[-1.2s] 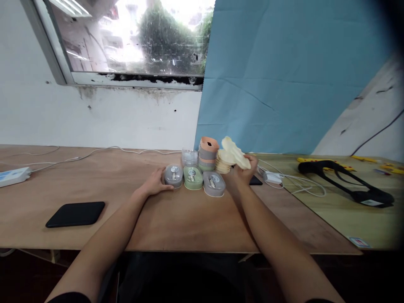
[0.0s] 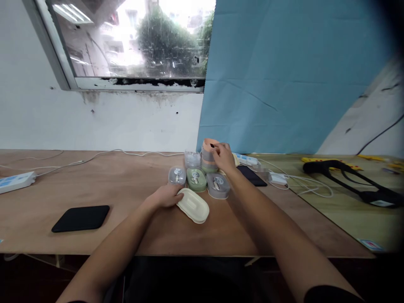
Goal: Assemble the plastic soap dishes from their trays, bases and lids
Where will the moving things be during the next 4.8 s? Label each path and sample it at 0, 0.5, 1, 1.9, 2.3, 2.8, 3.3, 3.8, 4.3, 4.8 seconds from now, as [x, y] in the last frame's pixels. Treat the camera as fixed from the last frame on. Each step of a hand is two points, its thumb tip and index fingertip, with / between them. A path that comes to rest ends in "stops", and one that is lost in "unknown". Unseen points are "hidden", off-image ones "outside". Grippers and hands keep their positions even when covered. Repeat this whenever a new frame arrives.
pink slotted soap dish base: [210, 145] [211, 138] [197, 167] [186, 185] [189, 191] [188, 202] [188, 205] [185, 206] stops
left hand: [183, 195]/[185, 193] [178, 197]/[179, 194] [181, 182]/[177, 173] [170, 168]/[176, 172] [181, 182]/[181, 181] [184, 194]/[176, 197] [185, 197]/[176, 197] [182, 200]/[172, 199] [180, 196]/[175, 192] [182, 196]/[176, 192]
right hand: [213, 149]/[213, 145] [215, 148]/[218, 147] [203, 176]/[206, 169] [196, 180]/[203, 189] [195, 182]/[197, 187] [193, 191]/[203, 198] [193, 193]/[202, 197] [190, 195]/[198, 198] [191, 157]/[191, 155] [194, 156]/[192, 157]

